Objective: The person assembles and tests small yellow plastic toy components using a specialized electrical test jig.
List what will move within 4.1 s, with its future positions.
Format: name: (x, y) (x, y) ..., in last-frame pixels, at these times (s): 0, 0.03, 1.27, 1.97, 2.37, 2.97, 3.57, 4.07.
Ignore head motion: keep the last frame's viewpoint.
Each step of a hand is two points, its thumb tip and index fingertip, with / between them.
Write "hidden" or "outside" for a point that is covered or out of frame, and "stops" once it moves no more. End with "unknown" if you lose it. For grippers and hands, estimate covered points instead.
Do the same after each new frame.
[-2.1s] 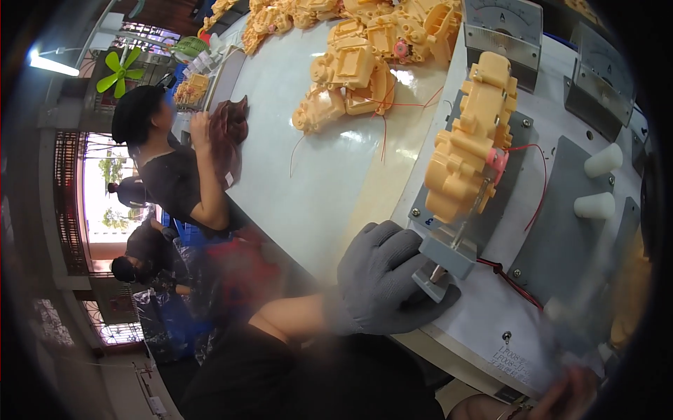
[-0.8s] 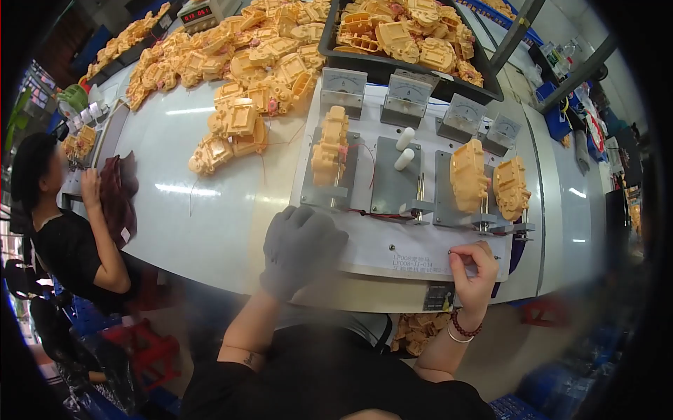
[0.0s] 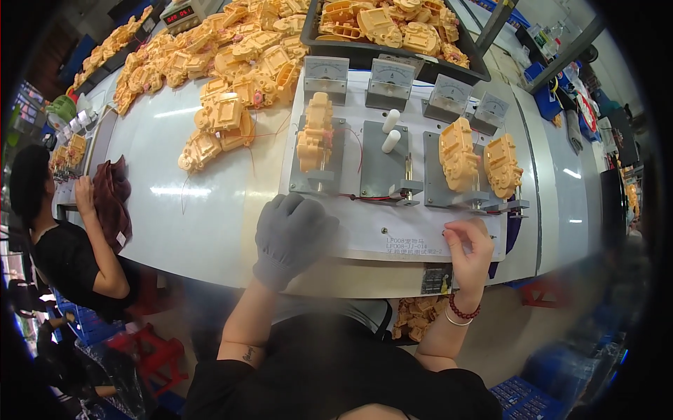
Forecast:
yellow plastic toy gearbox: (457, 154) (457, 154) (180, 279) hidden hidden hidden hidden hidden
left hand: (327, 218)/(317, 219) (327, 218)/(317, 218) (152, 311)/(154, 297) (166, 311)/(166, 307) (316, 231)/(313, 231) (317, 217)/(313, 216) (317, 216)/(314, 215) (312, 220)/(306, 222)
right hand: (448, 232)/(451, 227) (448, 231)/(451, 227) (481, 228)/(507, 199) (505, 221)/(508, 217) (492, 230)/(494, 236) (488, 235)/(491, 242) (490, 235)/(492, 233) (488, 233)/(490, 233)

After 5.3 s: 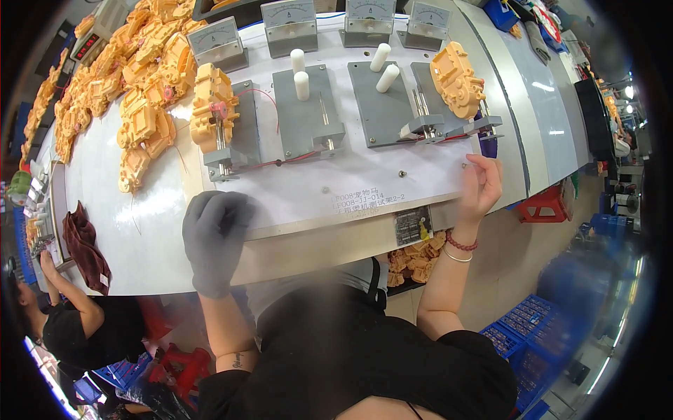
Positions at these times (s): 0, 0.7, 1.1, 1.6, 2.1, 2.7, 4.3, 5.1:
yellow plastic toy gearbox: (457, 80) (457, 80) (465, 98) outside outside outside hidden hidden
yellow plastic toy gearbox: (212, 107) (212, 107) (212, 107) (212, 107) (219, 105) (216, 4) hidden hidden
yellow plastic toy gearbox: hidden hidden hidden hidden hidden hidden (190, 91) (163, 98)
left hand: (245, 207)/(238, 204) (241, 207)/(238, 203) (441, 95)/(478, 89) outside (237, 95)/(218, 66) outside (180, 82)/(178, 54) (122, 90)/(150, 62)
right hand: (466, 166)/(469, 158) (462, 163)/(465, 161) (464, 144)/(483, 130) (464, 161)/(480, 148) (436, 199)/(464, 170) (236, 232)/(229, 195) (242, 237)/(234, 194) (239, 240)/(226, 193)

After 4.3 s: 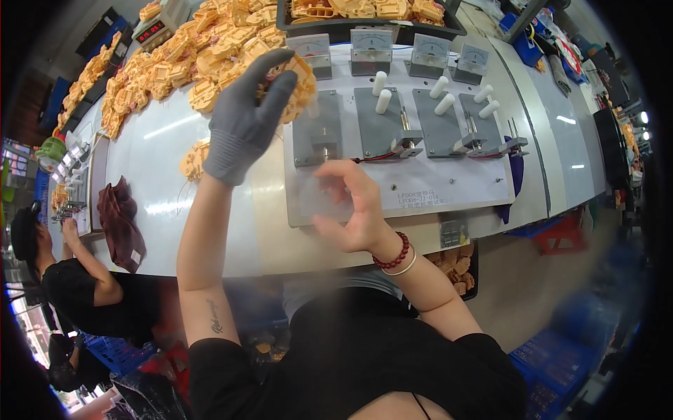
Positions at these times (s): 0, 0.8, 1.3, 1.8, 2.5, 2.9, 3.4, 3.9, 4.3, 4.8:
yellow plastic toy gearbox: (289, 87) (264, 87) (312, 108) stops
yellow plastic toy gearbox: hidden (267, 125) (249, 116) (238, 110) (297, 92) (362, 106) (376, 92) (388, 106) stops
yellow plastic toy gearbox: hidden hidden hidden hidden hidden hidden hidden (262, 121) (257, 122) (221, 145)
left hand: (287, 76)/(280, 54) (229, 68)/(255, 54) (322, 100)/(320, 82) (249, 125)/(238, 100) (289, 87)/(253, 40) (359, 71)/(361, 71) (362, 60)/(363, 56) (291, 39)/(289, 28) (259, 130)/(250, 109) (183, 159)/(213, 109)
right hand: (317, 219)/(319, 178) (313, 222)/(311, 177) (315, 221)/(313, 173) (399, 180)/(417, 148) (384, 197)/(399, 161) (382, 197)/(397, 161) (383, 198)/(398, 166) (417, 204)/(435, 172) (458, 160)/(481, 137) (461, 185)/(478, 159)

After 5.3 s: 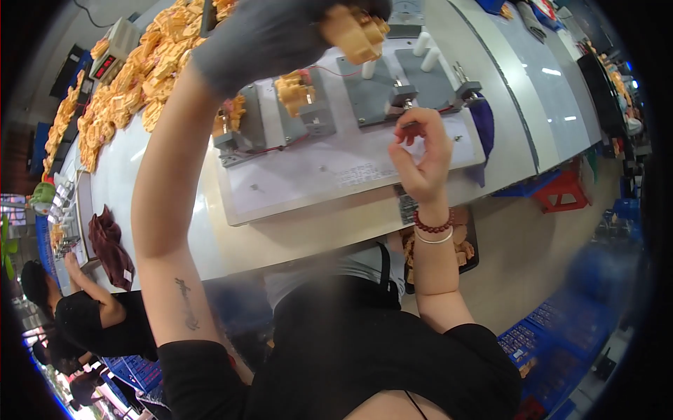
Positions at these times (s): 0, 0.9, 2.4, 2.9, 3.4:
yellow plastic toy gearbox: (354, 31) (369, 61) stops
yellow plastic toy gearbox: hidden hidden (157, 204) (429, 18) (427, 33)
left hand: (328, 32)/(355, 6) (328, 65)/(386, 11) (136, 217)/(148, 173) outside (438, 18)/(426, 25)
right hand: (393, 145)/(398, 122) (400, 150)/(409, 127) (481, 136)/(492, 112) (454, 136)/(470, 111) (455, 141)/(471, 114)

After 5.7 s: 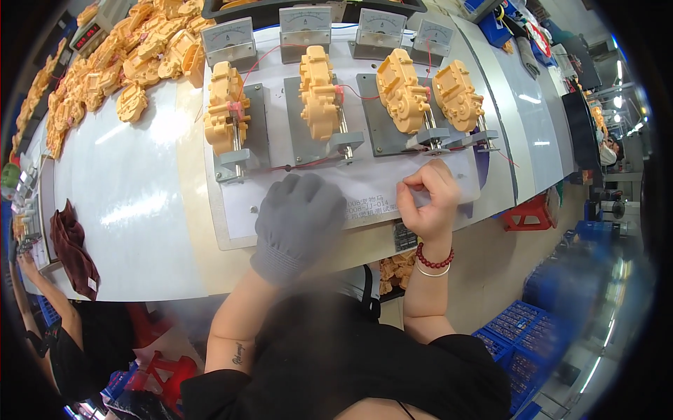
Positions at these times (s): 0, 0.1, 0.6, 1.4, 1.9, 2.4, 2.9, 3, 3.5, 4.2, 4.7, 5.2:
left hand: (336, 201)/(329, 197) (343, 198)/(324, 167) (348, 164)/(296, 113) (262, 212)/(256, 202) (251, 216)/(244, 202) (305, 223)/(288, 169) (306, 214)/(287, 161) (305, 213)/(288, 161) (292, 212)/(285, 167) (247, 218)/(243, 210) stops
right hand: (403, 186)/(414, 189) (403, 185)/(413, 187) (401, 186)/(411, 185) (406, 182)/(414, 179) (411, 180)/(418, 177) (410, 180)/(418, 177) (409, 179)/(417, 177) (409, 180)/(417, 177) (410, 180)/(417, 177) (398, 185)/(401, 157) (397, 181)/(398, 155) (402, 181)/(408, 152)

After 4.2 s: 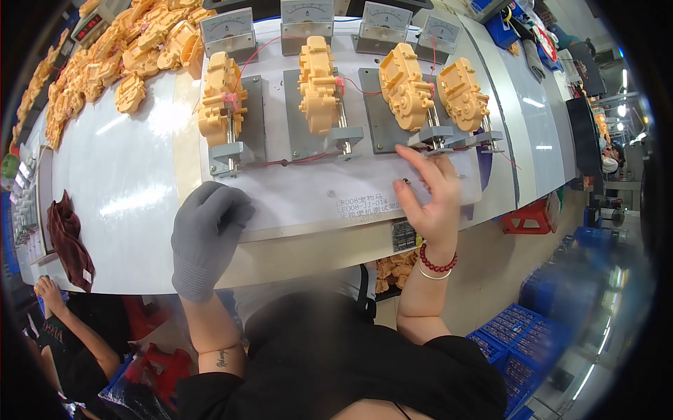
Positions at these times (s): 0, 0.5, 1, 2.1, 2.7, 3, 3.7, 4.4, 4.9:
right hand: (398, 183)/(402, 154) (397, 179)/(399, 152) (402, 179)/(409, 149) (408, 184)/(421, 149) (400, 186)/(416, 146) (404, 186)/(418, 147) (406, 182)/(417, 154) (407, 180)/(450, 144) (397, 179)/(445, 138)

